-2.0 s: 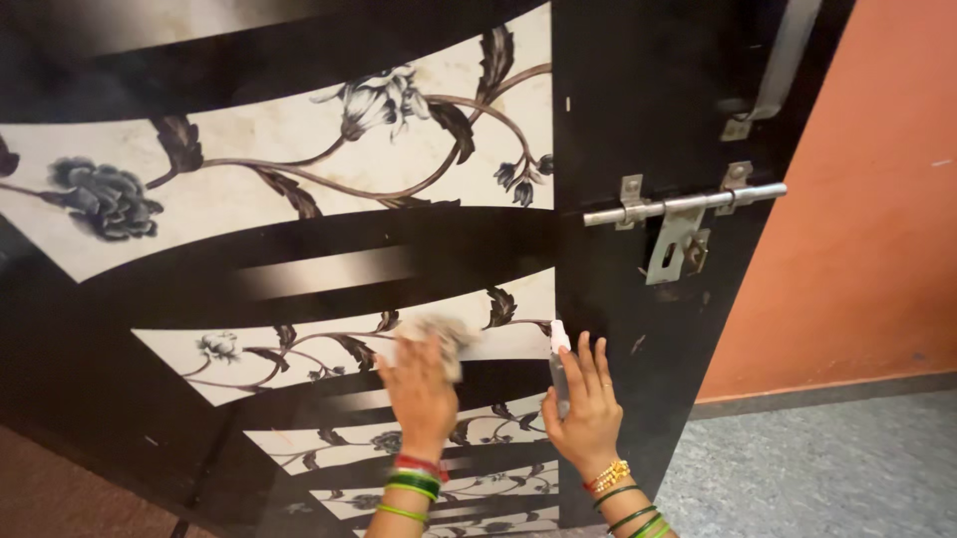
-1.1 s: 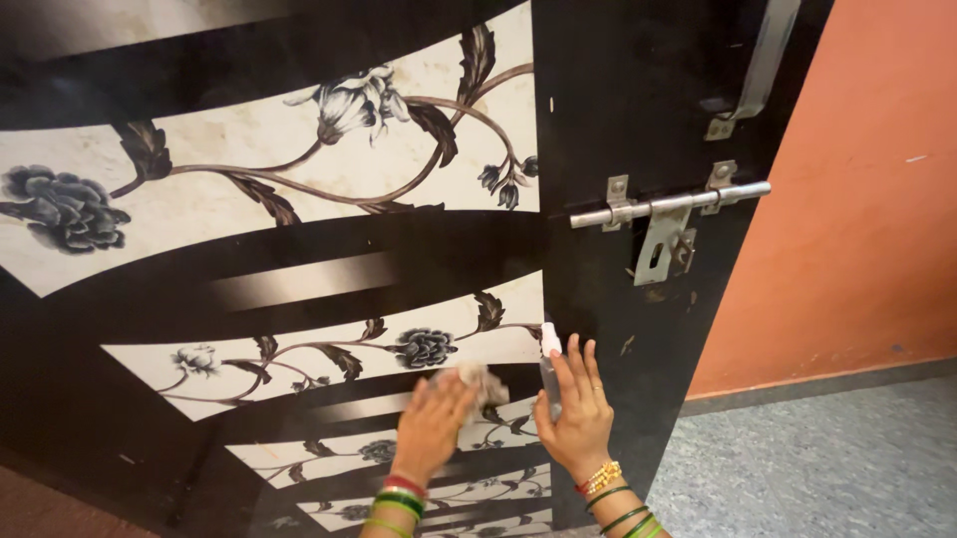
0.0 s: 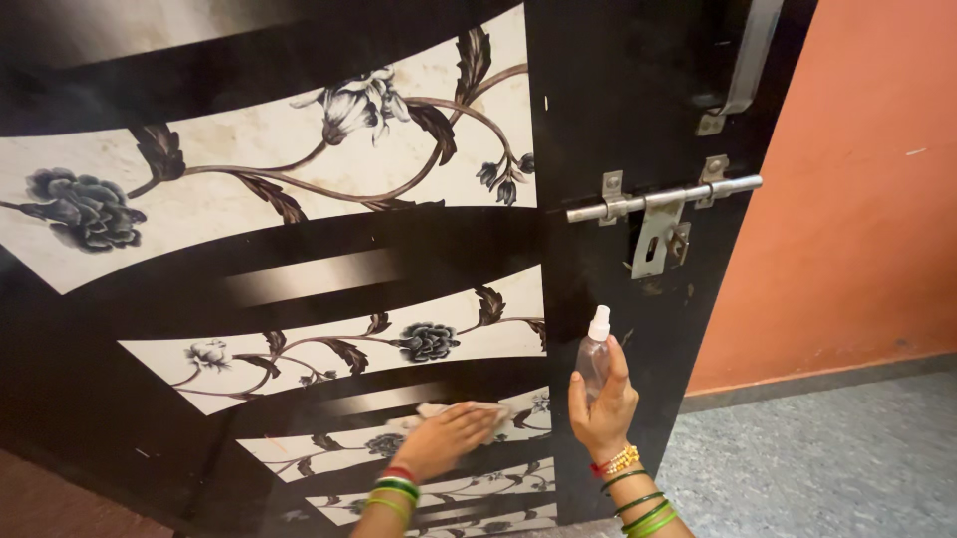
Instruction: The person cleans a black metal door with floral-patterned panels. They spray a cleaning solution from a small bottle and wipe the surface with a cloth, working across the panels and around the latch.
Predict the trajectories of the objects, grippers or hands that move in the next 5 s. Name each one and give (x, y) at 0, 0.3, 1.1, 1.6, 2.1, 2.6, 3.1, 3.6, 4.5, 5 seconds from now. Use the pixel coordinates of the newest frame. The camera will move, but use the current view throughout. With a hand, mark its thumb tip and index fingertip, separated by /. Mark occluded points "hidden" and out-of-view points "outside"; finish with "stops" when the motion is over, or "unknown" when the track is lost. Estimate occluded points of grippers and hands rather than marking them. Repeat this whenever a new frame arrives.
beige cleaning cloth: (467, 414) (345, 362) (400, 377) (376, 350) (382, 300) (404, 353) (437, 345) (389, 351) (453, 373) (412, 360)
small clear spray bottle: (594, 354) (591, 354) (567, 355) (568, 358) (566, 359) (562, 352) (580, 369) (543, 381) (513, 422) (515, 408)
left hand: (463, 439)/(495, 419) (340, 394)/(347, 352) (395, 400)/(400, 361) (388, 383)/(372, 338) (392, 325)/(379, 284) (409, 379)/(409, 335) (436, 380)/(451, 329) (412, 373)/(394, 338) (442, 401)/(458, 362) (419, 386)/(411, 343)
right hand: (580, 372)/(614, 336) (576, 372)/(609, 335) (558, 376)/(576, 335) (559, 378)/(577, 337) (558, 381)/(574, 341) (555, 379)/(564, 340) (574, 378)/(604, 339) (525, 388)/(547, 340) (497, 418)/(497, 394) (500, 399)/(511, 373)

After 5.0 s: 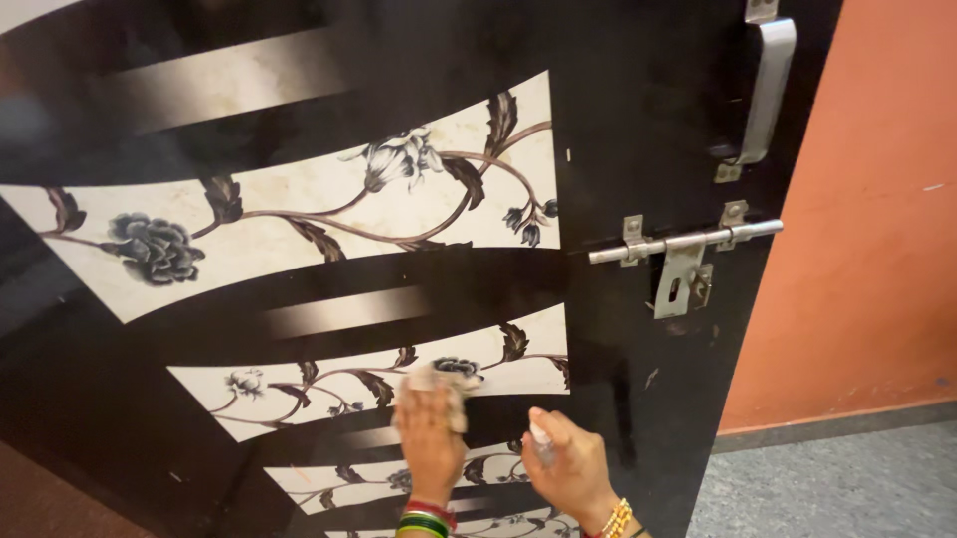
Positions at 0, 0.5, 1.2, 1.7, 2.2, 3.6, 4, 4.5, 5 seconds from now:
beige cleaning cloth: (438, 392) (408, 394) (392, 383) (510, 403) (551, 372) (566, 319) (489, 410) (547, 350) (519, 360)
small clear spray bottle: (541, 444) (589, 413) (621, 413) (634, 390) stops
left hand: (444, 418)/(438, 375) (424, 413)/(404, 378) (405, 397)/(374, 367) (497, 427)/(523, 389) (537, 398)/(566, 358) (551, 362)/(566, 315) (456, 440)/(502, 399) (546, 382)/(564, 366) (502, 376)/(534, 347)
right hand: (526, 435)/(537, 408) (569, 409)/(590, 378) (594, 402)/(627, 383) (609, 384)/(647, 352) (609, 387)/(643, 351) (616, 389)/(653, 351) (612, 394)/(647, 352) (612, 394)/(643, 353) (613, 400)/(640, 358)

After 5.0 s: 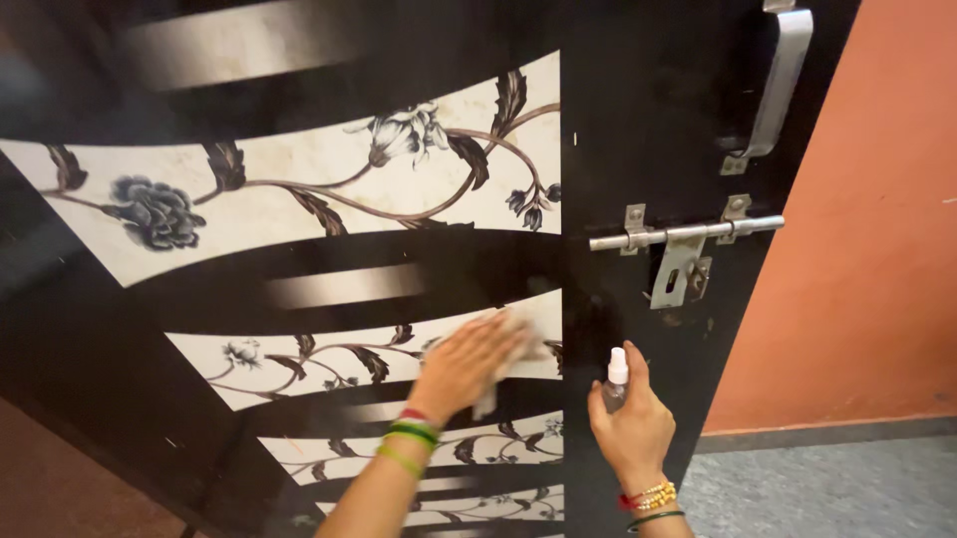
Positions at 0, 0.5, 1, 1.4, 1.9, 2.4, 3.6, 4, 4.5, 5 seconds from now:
beige cleaning cloth: (508, 342) (391, 368) (583, 300) (387, 323) (473, 406) (537, 333) (441, 373) (504, 366) (507, 356) (489, 372)
small clear spray bottle: (616, 380) (616, 387) (616, 384) (612, 385) (605, 382) (610, 382) (579, 389) (533, 412) (493, 406) (385, 364)
left hand: (491, 357)/(524, 330) (414, 395)/(400, 352) (571, 325)/(603, 290) (381, 342)/(408, 315) (465, 463)/(493, 412) (529, 373)/(560, 328) (487, 403)/(439, 357) (533, 447)/(523, 369) (513, 421)/(504, 385) (418, 376)/(402, 352)
right hand: (598, 383)/(627, 343) (597, 381)/(624, 347) (597, 381)/(622, 348) (594, 385)/(621, 353) (589, 381)/(616, 349) (594, 382)/(618, 350) (561, 395)/(582, 356) (519, 419)/(520, 398) (523, 409)/(521, 382) (492, 433)/(490, 382)

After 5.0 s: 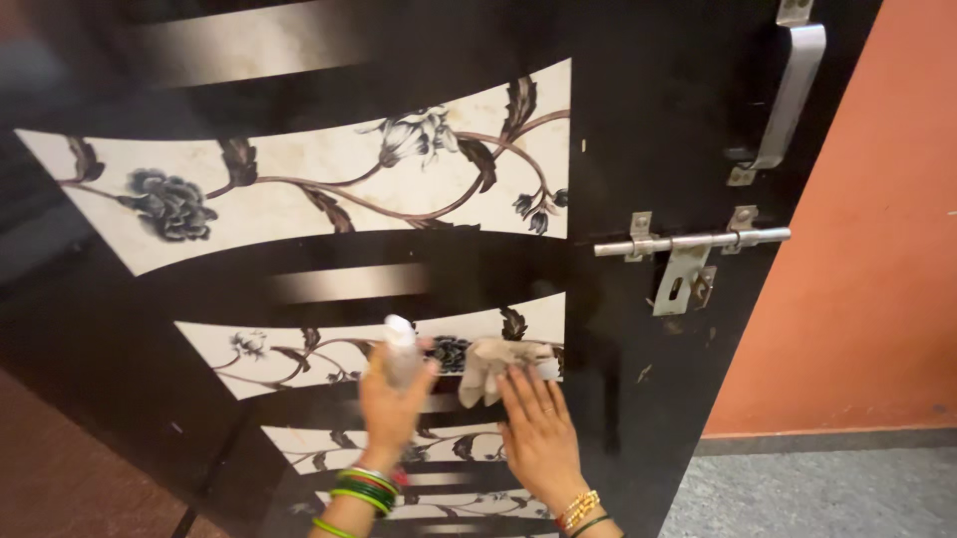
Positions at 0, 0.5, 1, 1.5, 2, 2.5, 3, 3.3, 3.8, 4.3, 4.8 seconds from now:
beige cleaning cloth: (502, 365) (579, 319) (348, 328) (316, 314) (377, 209) (459, 321) (534, 122) (536, 172) (492, 351) (414, 276) (295, 196)
small clear spray bottle: (401, 353) (303, 378) (290, 380) (294, 387) (303, 378) (318, 375) (318, 381) (319, 380) (319, 385) (310, 404) (309, 401)
left hand: (433, 366)/(417, 341) (333, 367)/(305, 368) (322, 371)/(297, 369) (323, 379)/(294, 367) (334, 377)/(305, 375) (350, 385)/(286, 360) (344, 392)/(285, 358) (350, 392)/(279, 362) (348, 398)/(288, 359) (342, 409)/(313, 391) (342, 403)/(316, 385)
right hand: (503, 425)/(503, 375) (529, 367)/(555, 314) (381, 337)/(341, 326) (336, 348)/(287, 321) (403, 230)/(345, 220) (472, 373)/(448, 324) (548, 174)/(505, 123) (474, 264)/(494, 175) (518, 360)/(468, 352) (418, 321)/(398, 276) (327, 240)/(275, 206)

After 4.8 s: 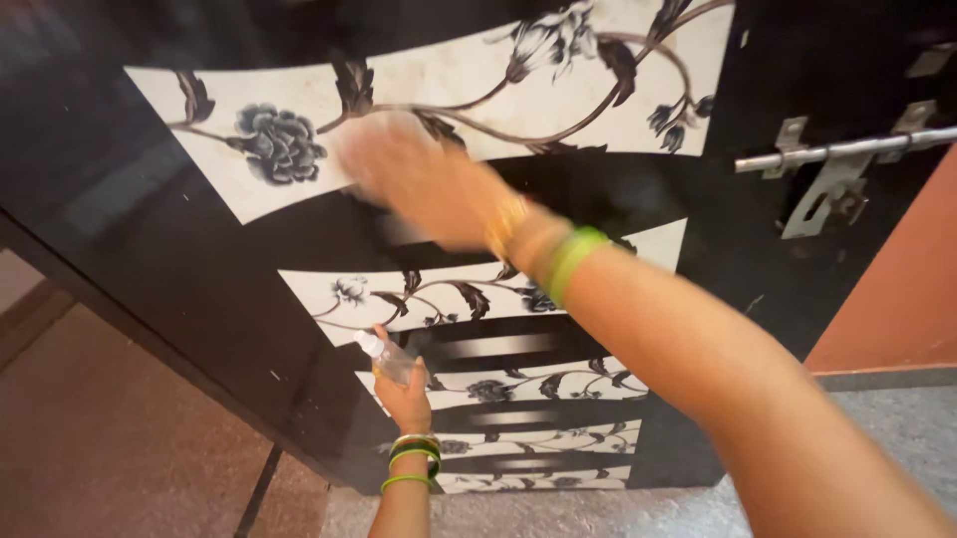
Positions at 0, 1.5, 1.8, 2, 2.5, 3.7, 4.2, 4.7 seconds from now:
beige cleaning cloth: (381, 142) (523, 355) (384, 210) (430, 261) (520, 359) (549, 174) (641, 199) (629, 225)
small clear spray bottle: (387, 357) (395, 341) (389, 344) (372, 343) (389, 336) (417, 319) (431, 321) (442, 313)
left hand: (420, 359)/(393, 341) (423, 352)/(372, 320) (420, 345)/(371, 332) (406, 343)/(359, 324) (425, 333)/(377, 298) (447, 336)/(386, 286) (445, 337)/(430, 316) (461, 331)/(433, 303)
right hand: (414, 191)/(361, 154) (530, 370)/(477, 362) (412, 217)/(384, 199) (332, 119)/(282, 65) (540, 372)/(494, 368) (591, 188)/(538, 167) (597, 255)/(617, 193) (660, 260)/(609, 226)

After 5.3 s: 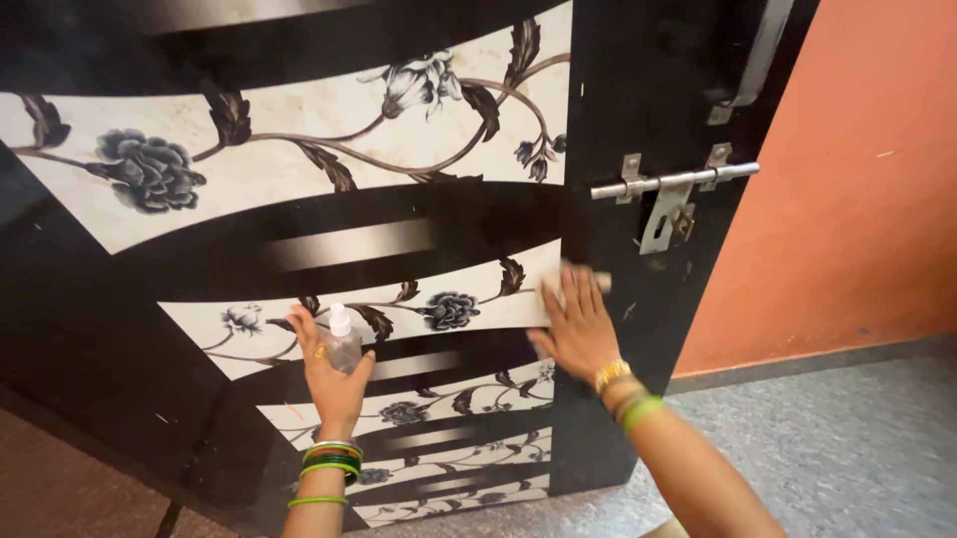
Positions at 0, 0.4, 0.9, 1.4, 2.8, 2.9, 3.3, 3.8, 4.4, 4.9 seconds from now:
beige cleaning cloth: (571, 290) (543, 265) (548, 15) (611, 336) (430, 68) (407, 34) (489, 342) (506, 350) (524, 359) outside
left hand: (373, 354)/(301, 305) (373, 353)/(303, 301) (372, 360)/(302, 305) (370, 359)/(304, 302) (367, 361)/(299, 306) (366, 366)/(299, 312) (366, 367)/(301, 310) (370, 363)/(319, 308) (367, 364)/(311, 314) (372, 361)/(327, 312)
right hand: (532, 333)/(546, 281) (523, 312)/(521, 263) (505, 45)/outside (576, 341)/(605, 314) unknown

